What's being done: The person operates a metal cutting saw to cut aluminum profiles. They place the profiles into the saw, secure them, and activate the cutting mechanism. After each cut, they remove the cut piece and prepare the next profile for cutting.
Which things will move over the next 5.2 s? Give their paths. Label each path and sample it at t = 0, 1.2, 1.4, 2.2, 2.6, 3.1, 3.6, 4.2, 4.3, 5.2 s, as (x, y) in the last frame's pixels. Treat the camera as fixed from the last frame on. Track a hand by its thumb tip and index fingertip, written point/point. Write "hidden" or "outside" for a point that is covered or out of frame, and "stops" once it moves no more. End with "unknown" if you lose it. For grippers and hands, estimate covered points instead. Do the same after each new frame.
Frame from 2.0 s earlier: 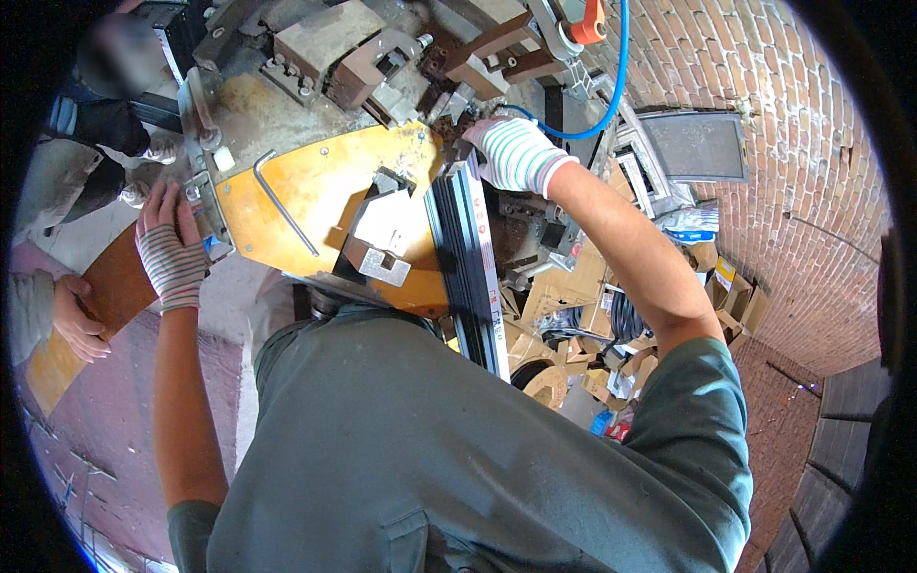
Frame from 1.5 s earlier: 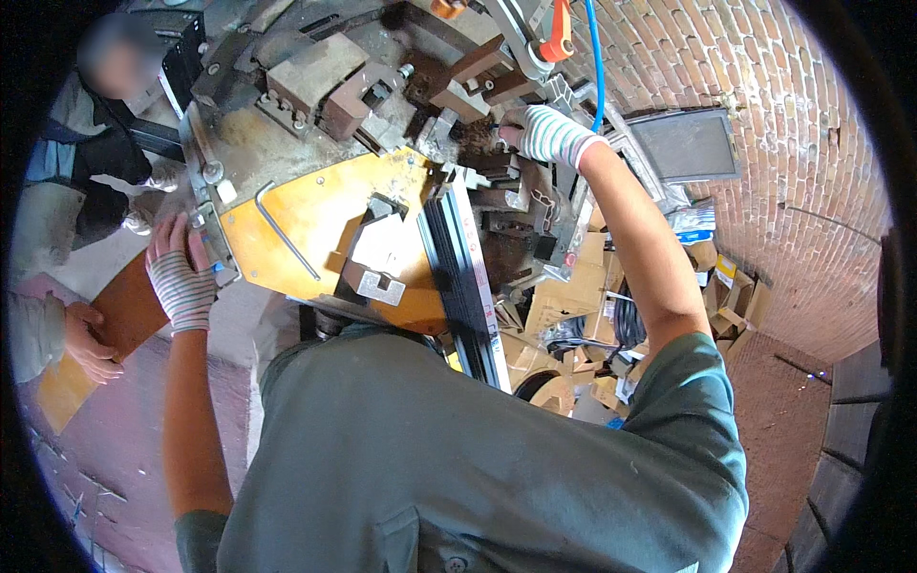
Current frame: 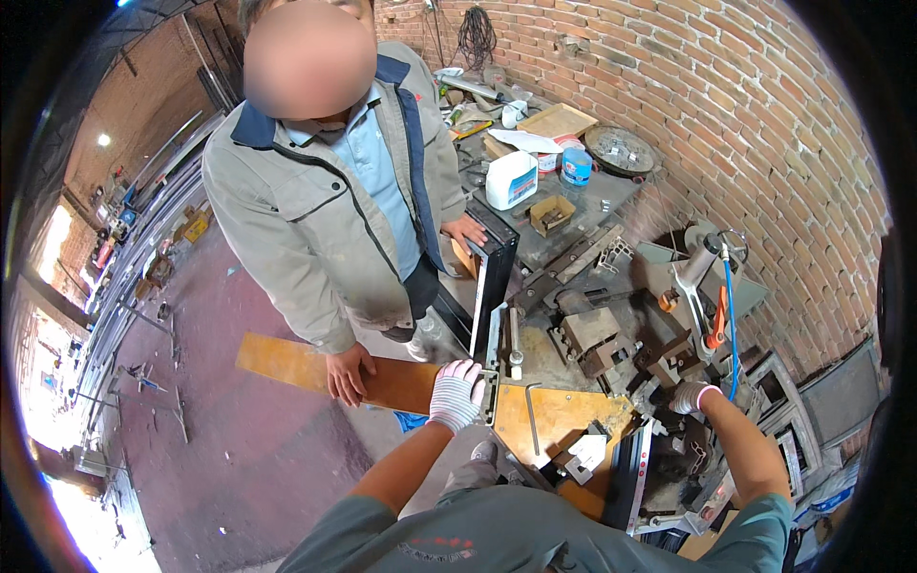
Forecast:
L-shaped metal hex key: (533, 418) (533, 418) (533, 418) (533, 418) (533, 418) (535, 409) (536, 409) (703, 400) (703, 397) (688, 406)
left hand: (483, 383)/(477, 367) (485, 383)/(480, 367) (488, 383)/(482, 366) (495, 384)/(488, 367) (500, 381)/(493, 367) (492, 378)/(485, 361) (489, 377)/(483, 360) (475, 377)/(471, 360) (473, 378)/(471, 360) (462, 384)/(465, 364)
right hand: (669, 407)/(681, 404) (672, 408)/(683, 403) (676, 409)/(683, 406) (686, 407)/(694, 403) (676, 411)/(686, 394) (535, 434)/(553, 415) (545, 431)/(550, 419) (701, 415)/(700, 403) (702, 408)/(701, 397) (689, 418)/(680, 408)

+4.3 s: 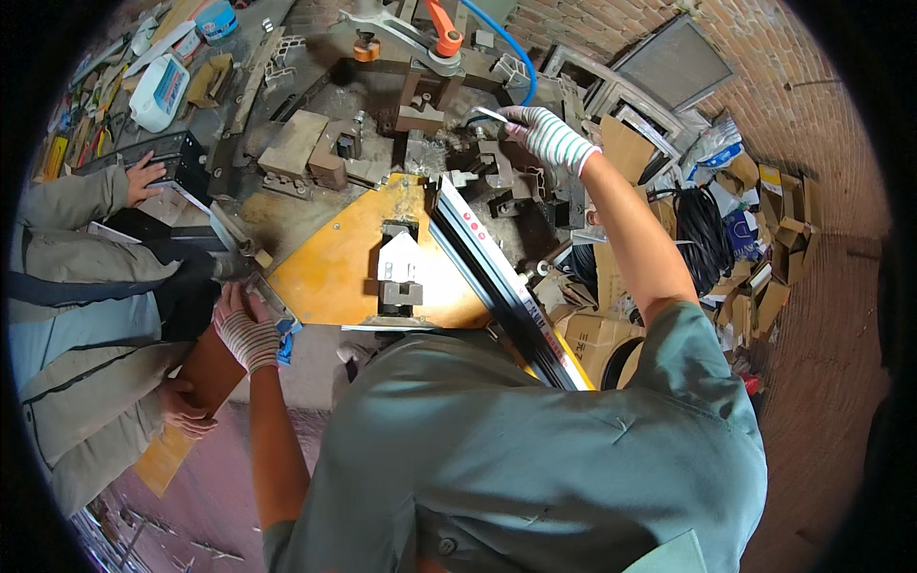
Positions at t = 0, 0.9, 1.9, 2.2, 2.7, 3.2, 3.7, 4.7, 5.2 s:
L-shaped metal hex key: (494, 116) (486, 134) (494, 128) (496, 126) (482, 130) (486, 132) (480, 130) (497, 120) (488, 123)
right hand: (502, 127)/(493, 116) (497, 144)/(478, 141) (484, 136)/(492, 133) (508, 125)/(508, 125) (489, 139)/(478, 143) (490, 135)/(480, 141) (488, 135)/(481, 144) (515, 124)/(513, 119) (494, 125)/(495, 118)

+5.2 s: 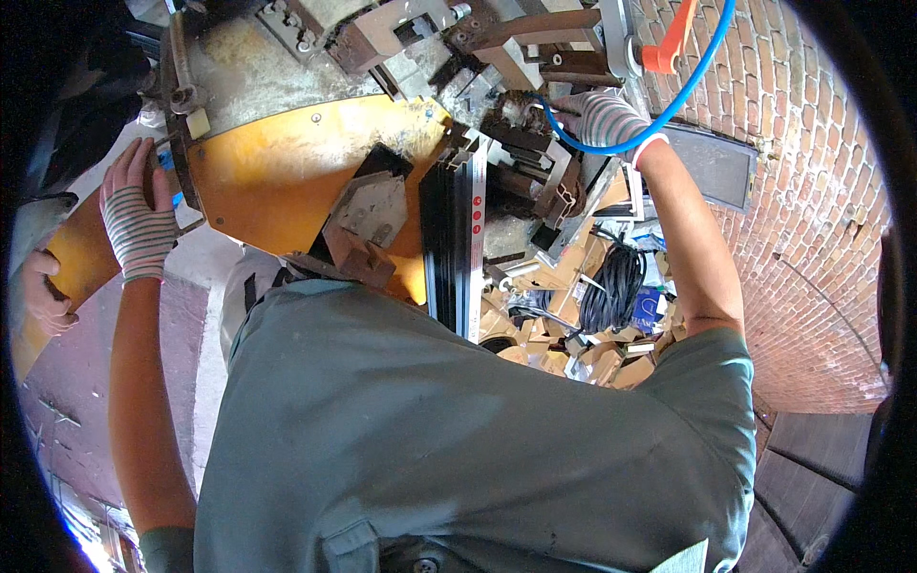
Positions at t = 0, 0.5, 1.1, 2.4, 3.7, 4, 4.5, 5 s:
L-shaped metal hex key: (553, 109) (551, 109) (539, 109) hidden hidden hidden hidden (530, 111)
left hand: (153, 168)/(148, 135) (151, 169)/(146, 137) (152, 172)/(146, 138) (174, 162)/(163, 138) (173, 162)/(163, 138) (179, 157)/(168, 136) (172, 161)/(166, 145) (156, 165)/(149, 134)
right hand: (556, 116)/(558, 106) (552, 118)/(551, 105) (540, 119)/(535, 108) (534, 125)/(533, 106) (519, 111)/(530, 117) (534, 107)/(548, 117) (537, 112)/(546, 116) (534, 115)/(538, 118)

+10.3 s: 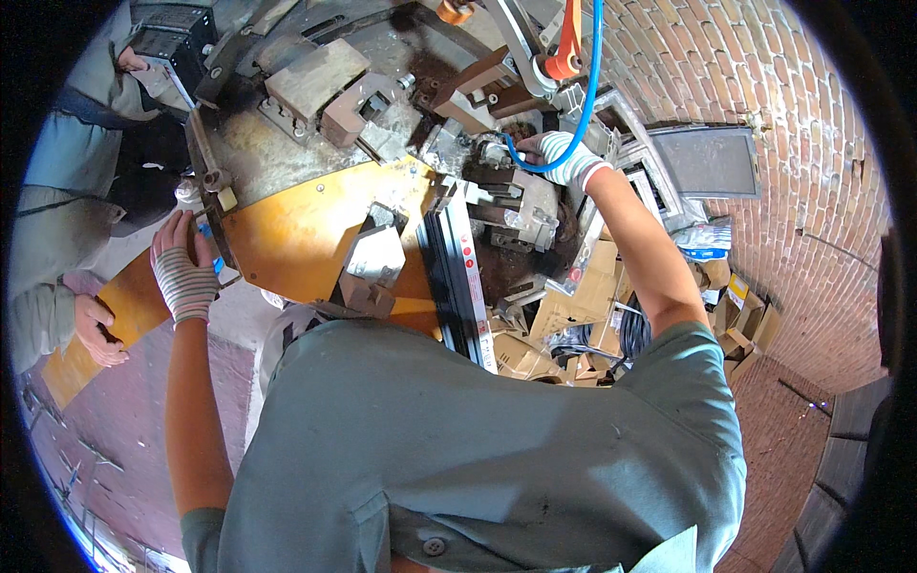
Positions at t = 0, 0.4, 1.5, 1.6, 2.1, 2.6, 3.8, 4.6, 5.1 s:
right hand: (529, 161)/(515, 151) (533, 158)/(541, 150) (527, 160)/(513, 149) (528, 161)/(516, 150) (532, 154)/(526, 148) (529, 157)/(532, 151) (526, 154)/(522, 149) (521, 161)/(513, 152) (505, 158)/(508, 153)

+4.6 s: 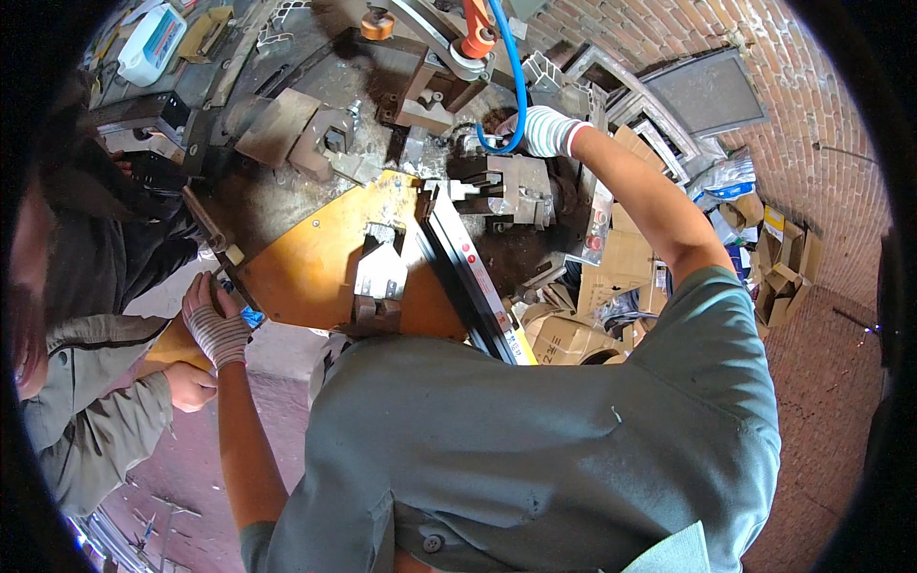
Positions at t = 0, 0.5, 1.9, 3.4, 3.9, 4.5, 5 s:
right hand: (508, 144)/(499, 137) (491, 145)/(495, 139) (499, 134)/(495, 135) (496, 125)/(504, 118) (506, 127)/(500, 125) (495, 136)/(481, 134) (496, 117)/(510, 108)

